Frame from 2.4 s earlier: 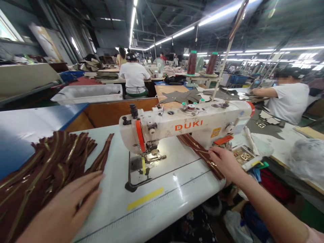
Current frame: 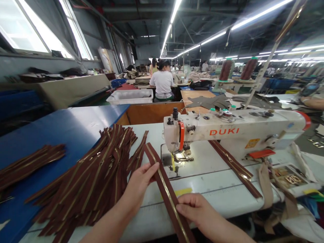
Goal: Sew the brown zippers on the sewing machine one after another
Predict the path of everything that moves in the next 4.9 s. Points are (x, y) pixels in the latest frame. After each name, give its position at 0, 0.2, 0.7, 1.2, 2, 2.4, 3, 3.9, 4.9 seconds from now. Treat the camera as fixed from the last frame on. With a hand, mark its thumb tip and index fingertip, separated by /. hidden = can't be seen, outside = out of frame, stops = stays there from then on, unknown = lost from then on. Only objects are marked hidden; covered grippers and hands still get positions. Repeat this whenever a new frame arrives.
brown zipper with gold teeth: (168, 192) (169, 176) (173, 166) (173, 166) (173, 166) (173, 160) (174, 161) stops
left hand: (162, 164)/(163, 167) (169, 148)/(166, 151) (172, 171)/(175, 165) (173, 173)/(176, 165) (173, 174)/(175, 170) (174, 166)/(176, 163) (174, 167)/(177, 164) (178, 167)/(179, 163) (180, 188)/(180, 179)
right hand: (175, 205)/(175, 217) (175, 186)/(177, 195) (176, 174)/(179, 178) (177, 174)/(177, 176) (179, 175)/(177, 177) unknown

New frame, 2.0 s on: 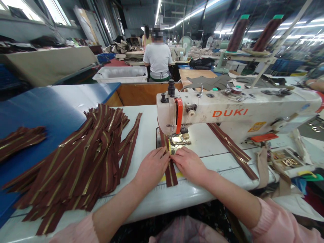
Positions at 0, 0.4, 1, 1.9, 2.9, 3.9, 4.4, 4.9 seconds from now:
brown zipper with gold teeth: (168, 150) (168, 144) (169, 145) (171, 143) (170, 146) stops
left hand: (168, 158)/(170, 154) (169, 150)/(171, 147) (169, 151)/(172, 148) (173, 152)/(174, 147) (175, 172)/(176, 163) (171, 182)/(177, 177) (172, 175)/(179, 171) (171, 177)/(179, 172)

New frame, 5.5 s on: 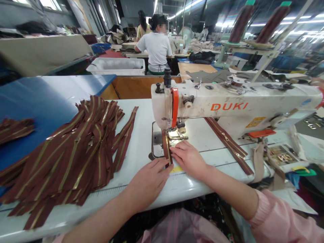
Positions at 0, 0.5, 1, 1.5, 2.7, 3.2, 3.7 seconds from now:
brown zipper with gold teeth: (166, 140) (165, 141) (165, 141) (165, 138) (167, 135) stops
left hand: (167, 175)/(174, 169) (167, 174)/(174, 168) (167, 175)/(175, 168) (168, 167)/(172, 161) (167, 147)/(169, 142) (166, 144)/(169, 141) (165, 142)/(168, 140)
right hand: (172, 154)/(171, 155) (172, 156)/(171, 157) (171, 158)/(170, 155) (170, 152)/(172, 153) (172, 144)/(171, 145) stops

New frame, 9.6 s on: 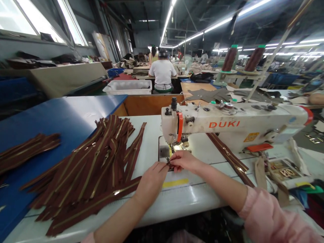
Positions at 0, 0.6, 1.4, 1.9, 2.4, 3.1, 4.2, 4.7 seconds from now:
brown zipper with gold teeth: (120, 191) (119, 191) (119, 193) (140, 217) (163, 214) (171, 204) (173, 195) (177, 193)
left hand: (165, 171)/(171, 170) (168, 168)/(172, 169) (164, 171)/(170, 170) (167, 169)/(171, 174) (167, 173)/(174, 170) (166, 168)/(174, 163) (167, 166)/(175, 160) (169, 161)/(175, 156)
right hand: (169, 164)/(169, 165) (175, 164)/(174, 167) (176, 162)/(176, 166) (174, 160)/(174, 162) (173, 158)/(174, 161) (177, 167)/(175, 169) (176, 169)/(177, 170) (176, 164)/(177, 165)

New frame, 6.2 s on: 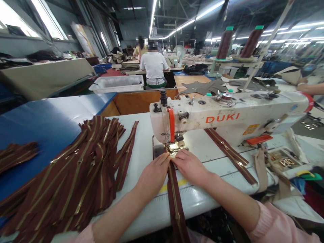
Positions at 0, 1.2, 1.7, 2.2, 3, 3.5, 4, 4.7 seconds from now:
brown zipper with gold teeth: (175, 199) (180, 211) (179, 208) (177, 204) (178, 205) (175, 200) (172, 187) (170, 181)
left hand: (164, 167)/(171, 159) (178, 203)/(184, 195) (172, 185)/(178, 182) (171, 184)/(176, 180) (169, 184)/(176, 179) (168, 182)/(175, 177) (168, 169)/(173, 164) (167, 165)/(172, 159)
right hand: (175, 164)/(174, 166) (179, 184)/(177, 186) (182, 190)/(179, 188) (183, 187)/(179, 185) (182, 191)/(182, 191) (180, 188)/(181, 188) (176, 170)/(178, 171) (176, 159)/(175, 160)

